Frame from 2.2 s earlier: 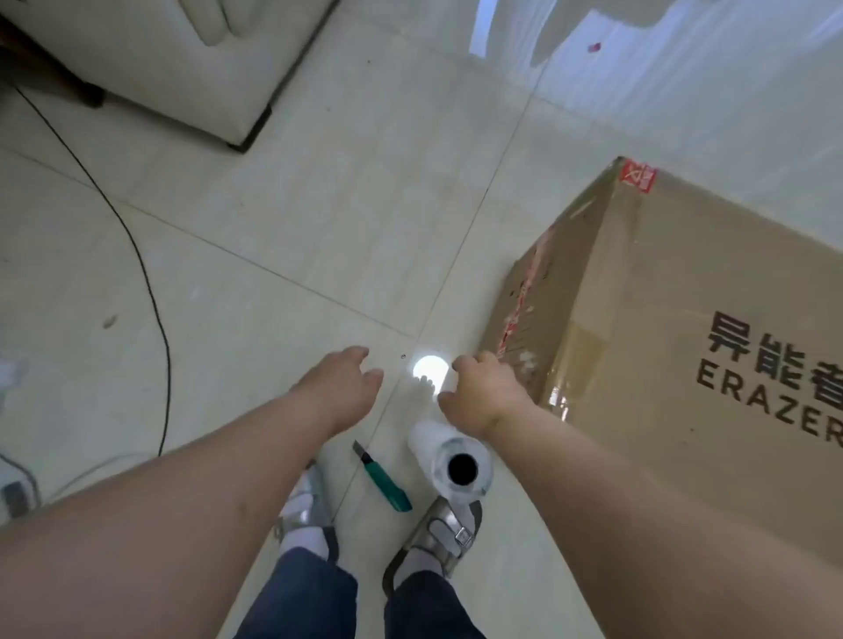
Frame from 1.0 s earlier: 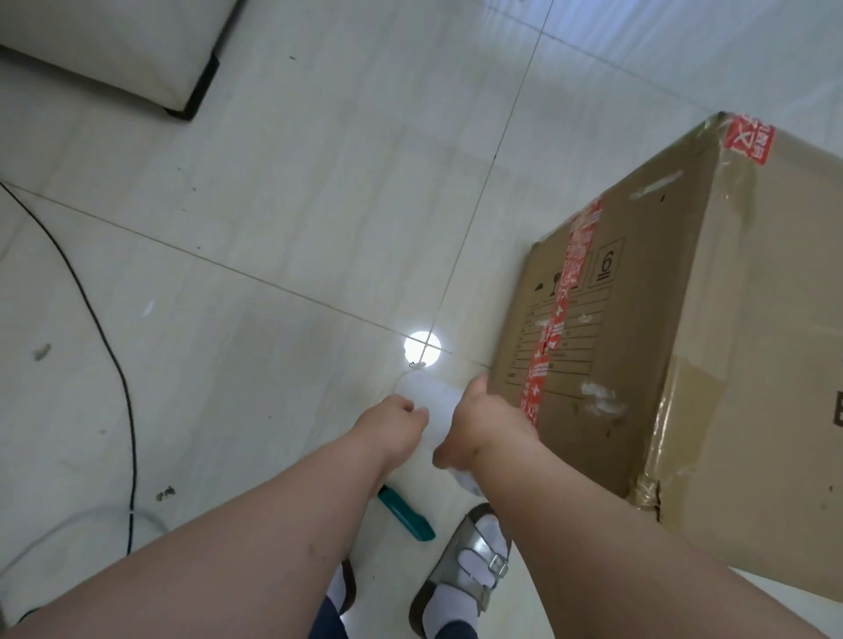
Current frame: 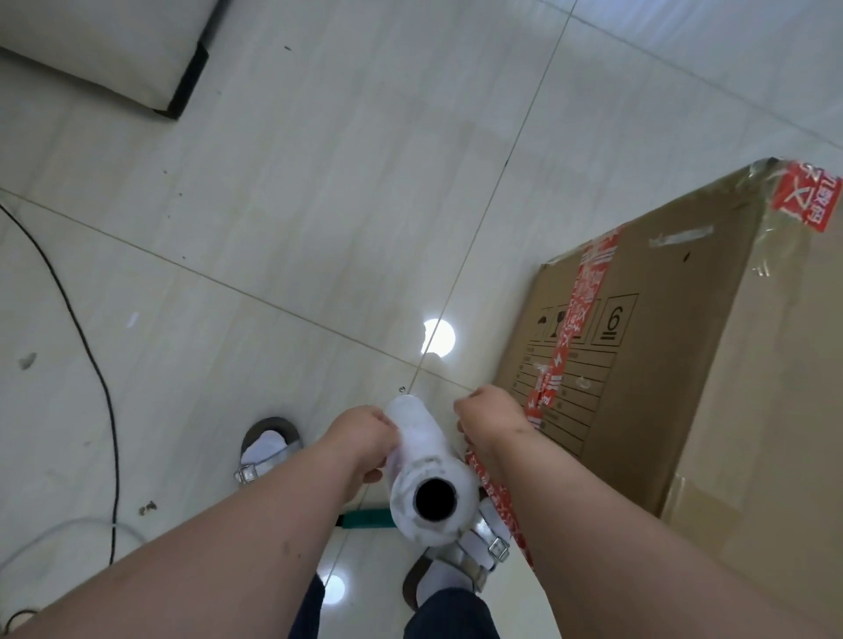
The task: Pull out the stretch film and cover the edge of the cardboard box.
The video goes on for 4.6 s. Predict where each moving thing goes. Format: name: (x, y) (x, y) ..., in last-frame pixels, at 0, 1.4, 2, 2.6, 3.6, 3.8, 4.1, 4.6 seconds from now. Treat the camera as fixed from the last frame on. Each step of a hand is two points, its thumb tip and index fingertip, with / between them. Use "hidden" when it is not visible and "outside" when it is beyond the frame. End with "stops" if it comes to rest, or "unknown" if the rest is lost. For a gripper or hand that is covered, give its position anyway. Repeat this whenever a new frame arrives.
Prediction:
roll of clear stretch film: (425, 472) (442, 429) (465, 446) (430, 455) (489, 491) (473, 482) (463, 484) (458, 505)
left hand: (388, 441)/(400, 438) (377, 332)/(376, 339) (359, 365)/(366, 348) (414, 358)/(426, 339) (421, 312)/(443, 303) (418, 321)/(440, 307) (384, 338)/(400, 326) (407, 284)/(401, 296)
right hand: (463, 409)/(459, 413) (484, 415)/(479, 432) (490, 427)/(452, 430) (414, 422)/(466, 429) (489, 511)/(534, 532) (466, 524)/(482, 451) (494, 525)/(479, 424) (483, 532)/(516, 428)

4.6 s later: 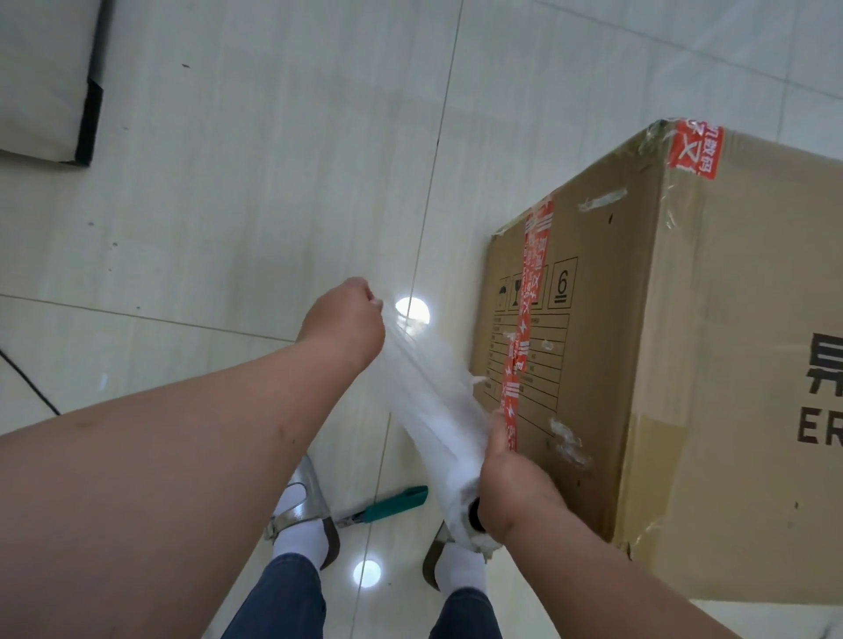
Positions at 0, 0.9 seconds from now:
left hand: (370, 294)/(367, 305) (369, 243)/(376, 259)
right hand: (488, 496)/(497, 399) (438, 440)/(498, 371)

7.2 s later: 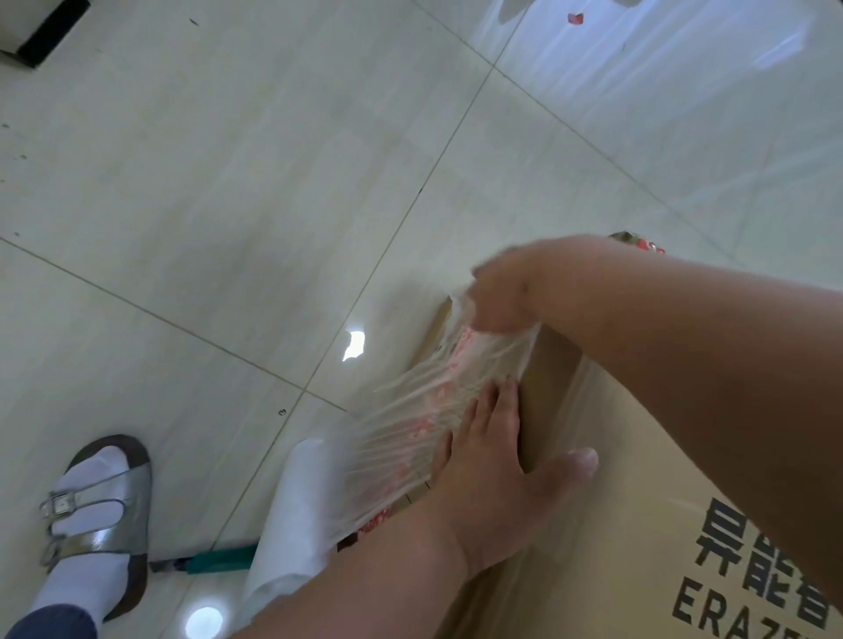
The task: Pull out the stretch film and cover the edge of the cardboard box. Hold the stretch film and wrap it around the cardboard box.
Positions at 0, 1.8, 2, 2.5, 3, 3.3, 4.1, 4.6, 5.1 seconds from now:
roll of clear stretch film: (292, 534) (292, 534) (292, 534) (292, 534) (292, 534) (292, 534) (290, 569) (306, 575) (310, 592)
left hand: (587, 450)/(510, 366) (412, 365)/(412, 362) (418, 346)/(417, 342) (441, 341)/(432, 341) (396, 327)/(378, 324) (312, 427)/(293, 427) (293, 556)/(295, 557) (281, 615)/(302, 623) (312, 621)/(313, 576)
right hand: (487, 309)/(491, 300) (459, 306)/(462, 309) (463, 292)/(459, 305) (460, 308)/(456, 301) (488, 311)/(496, 291) (464, 319)/(473, 302) (312, 528)/(319, 483) outside/(354, 585) outside

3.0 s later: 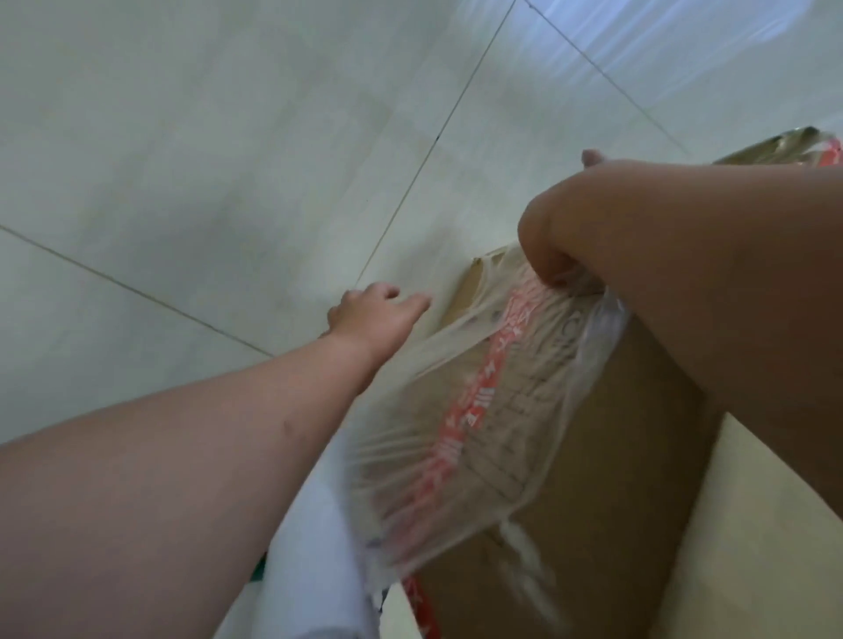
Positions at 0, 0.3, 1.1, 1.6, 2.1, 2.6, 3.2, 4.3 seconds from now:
roll of clear stretch film: (314, 560) (314, 560) (317, 549) (325, 542) (330, 561) (339, 551) (405, 628) (464, 604)
left hand: (430, 290)/(400, 290) (327, 421)/(298, 420) (317, 611)/(313, 599) outside outside/(343, 630) outside/(356, 628) outside outside
right hand: (545, 269)/(548, 247) (532, 273)/(533, 256) (359, 587)/(360, 510) outside outside outside outside outside

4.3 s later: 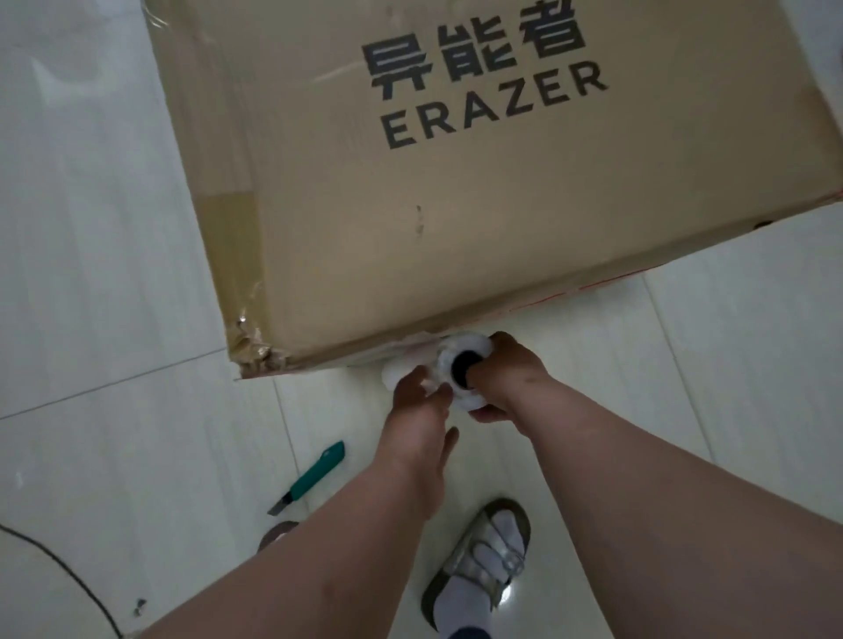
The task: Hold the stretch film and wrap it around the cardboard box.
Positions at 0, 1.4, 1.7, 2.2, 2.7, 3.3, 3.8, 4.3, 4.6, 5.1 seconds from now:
roll of clear stretch film: (450, 369) (586, 317) (578, 336) (627, 307) (620, 303) (668, 291) (704, 275) (710, 231) (714, 229) (688, 154)
left hand: (447, 385)/(437, 362) (632, 306)/(585, 319) (636, 337)/(617, 332) (691, 280)/(633, 304) (678, 290)/(621, 325) (724, 264)/(673, 290) (804, 236)/(707, 281) (789, 207)/(742, 216) (792, 191)/(785, 200) (777, 95)/(777, 104)
right hand: (464, 371)/(474, 353) (624, 304)/(636, 321) (615, 326)/(630, 304) (658, 305)/(650, 327) (679, 291)/(691, 291) (717, 277)/(735, 270) (768, 254)/(779, 253) (782, 207)/(761, 192) (792, 192)/(775, 185) (755, 116)/(741, 109)

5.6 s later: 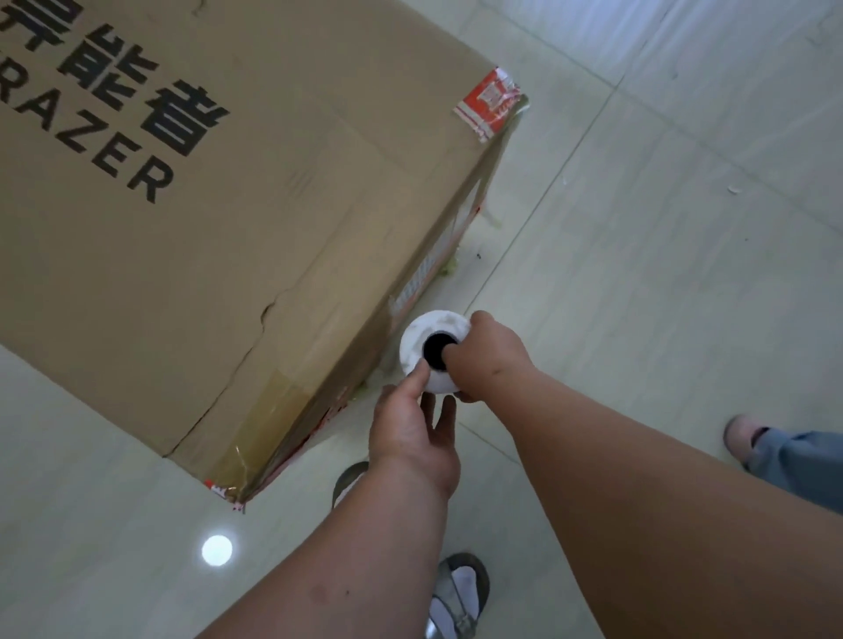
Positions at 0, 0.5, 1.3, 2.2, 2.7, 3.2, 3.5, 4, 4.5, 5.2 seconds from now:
roll of clear stretch film: (437, 350) (468, 266) (518, 206) (562, 129) (551, 147) (544, 104) (584, 138) (515, 70) (448, 32) outside
left hand: (431, 361)/(426, 364) (477, 268)/(473, 282) (522, 207)/(520, 224) (558, 136)/(550, 165) (572, 132)/(557, 170) (614, 43)/(603, 37) (570, 90)/(557, 105) (510, 43)/(509, 63) (429, 21)/(435, 18) outside
right hand: (448, 349)/(460, 336) (469, 280)/(492, 280) (520, 204)/(532, 190) (574, 128)/(575, 130) (559, 132)/(527, 131) (574, 114)/(562, 130) (565, 120)/(561, 134) (515, 59)/(524, 70) (435, 13)/(451, 41) outside

